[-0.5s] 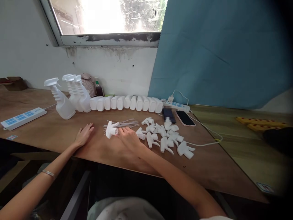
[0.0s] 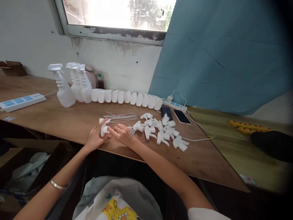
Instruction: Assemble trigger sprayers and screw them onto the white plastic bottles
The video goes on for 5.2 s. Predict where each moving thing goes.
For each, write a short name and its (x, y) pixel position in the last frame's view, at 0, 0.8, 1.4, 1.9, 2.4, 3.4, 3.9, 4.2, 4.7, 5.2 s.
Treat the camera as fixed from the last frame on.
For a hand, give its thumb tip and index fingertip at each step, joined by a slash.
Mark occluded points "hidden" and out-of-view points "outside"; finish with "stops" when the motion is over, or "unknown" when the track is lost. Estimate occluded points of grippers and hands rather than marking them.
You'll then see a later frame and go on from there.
white trigger sprayer head: (104, 128) (100, 126) (100, 128) (122, 136) (122, 137) (125, 143) (123, 141) (125, 142) (124, 139) (124, 142)
clear-handled screwdriver: (132, 130) (132, 130) (132, 130) (136, 139) (147, 132) (137, 154) (138, 153) (138, 154) (143, 145) (143, 144)
white ring washer: hidden (100, 127) (99, 130) (120, 138) (121, 139) (124, 145) (123, 144) (124, 144) (124, 141) (123, 144)
left hand: (110, 137)/(106, 120) (106, 128)/(100, 124) (105, 131)/(104, 124) (126, 143)/(127, 139) (125, 142)/(126, 139) (123, 144)/(129, 140) (124, 143)/(129, 140) (123, 143)/(129, 140) (125, 143)/(128, 138) (125, 143)/(129, 141)
right hand: (111, 132)/(109, 130) (111, 131)/(115, 132) (119, 120)/(118, 117) (135, 141)/(138, 142) (149, 141)/(151, 138) (139, 160)/(139, 164) (137, 155)/(139, 162) (138, 156)/(140, 164) (143, 146)/(146, 149) (145, 142)/(150, 147)

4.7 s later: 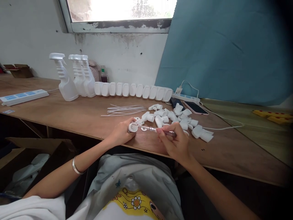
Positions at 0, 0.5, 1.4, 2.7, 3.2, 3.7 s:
white trigger sprayer head: (133, 127) (133, 131) (136, 125) (137, 120) (139, 118) (137, 106)
clear-handled screwdriver: (158, 130) (158, 129) (163, 125) (158, 127) (157, 127) (157, 136)
left hand: (134, 132)/(138, 126) (134, 132)/(139, 129) (136, 129)/(141, 129) (136, 116)/(142, 113) (135, 119)/(142, 116) (141, 111)/(138, 104)
right hand: (158, 131)/(164, 134) (162, 125)/(168, 131) (167, 123)/(172, 128) (157, 128)/(161, 130) (154, 129)/(155, 127) (153, 135)/(151, 136)

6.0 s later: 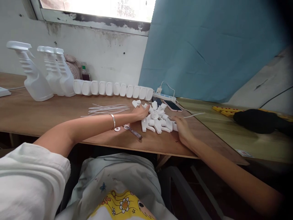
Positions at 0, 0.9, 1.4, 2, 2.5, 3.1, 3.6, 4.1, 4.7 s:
white plastic bottle: (67, 81) (67, 81) (67, 81) (67, 81) (66, 80) (65, 82) (46, 100) (113, 74) (135, 106)
white trigger sprayer head: (59, 53) (59, 53) (59, 53) (59, 53) (58, 52) (51, 52) (17, 45) (212, 20) (203, 97)
right hand: (171, 117)/(173, 117) (186, 113)/(188, 110) (164, 125)/(180, 108) (160, 126)/(180, 109) (161, 127)/(179, 111) (162, 128)/(177, 114) (162, 128)/(176, 115) (155, 102)/(153, 90) (201, 79)/(187, 91)

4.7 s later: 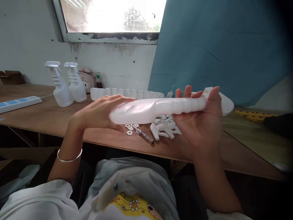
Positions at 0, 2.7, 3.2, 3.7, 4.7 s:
white plastic bottle: (149, 111) (68, 94) (75, 98) (80, 101) (86, 95)
white trigger sprayer head: (219, 102) (248, 95) (243, 96) (244, 96) (236, 98)
thin white dip tube: hidden (186, 84) (184, 89) (185, 91) (183, 93)
left hand: (127, 130)/(134, 101) (63, 90)/(50, 97) unknown
right hand: (215, 86)/(201, 96) (267, 83)/(242, 88) (255, 83)/(238, 91) (256, 83)/(239, 90) (241, 85)/(230, 90)

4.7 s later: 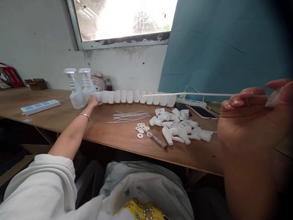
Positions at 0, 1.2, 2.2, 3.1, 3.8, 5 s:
clear-handled screwdriver: (157, 140) (157, 140) (157, 140) (157, 140) (151, 136) (167, 131)
white trigger sprayer head: (275, 98) (147, 79) (98, 102) (87, 85) (132, 108) (146, 116)
thin white dip tube: (201, 94) hidden hidden (121, 117) hidden hidden
left hand: (100, 102)/(93, 97) (126, 91)/(123, 77) (107, 106)/(108, 99) (90, 80)/(91, 82) (137, 102)/(140, 103) (153, 114)/(149, 116)
right hand: (285, 82)/(267, 89) (143, 91)/(152, 86) (106, 108)/(118, 114) (115, 114)/(114, 116) (155, 138)/(160, 139) (172, 138)/(168, 134)

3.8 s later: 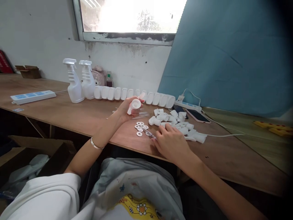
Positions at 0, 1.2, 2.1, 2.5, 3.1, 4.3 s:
clear-handled screwdriver: (150, 134) (169, 131) (178, 131) (172, 120) (161, 112) (170, 104)
white trigger sprayer head: (135, 106) (148, 115) (145, 123) (145, 115) (143, 108) (145, 110)
left hand: (140, 100)/(143, 102) (155, 113)/(151, 115) (154, 123)/(150, 124) (154, 117)/(152, 116) (142, 113)/(144, 102) (145, 105)/(144, 106)
right hand: (154, 137)/(159, 138) (175, 137)/(171, 134) (176, 131)/(176, 132) (169, 119)/(170, 122) (155, 111)/(157, 114) (168, 101)/(165, 99)

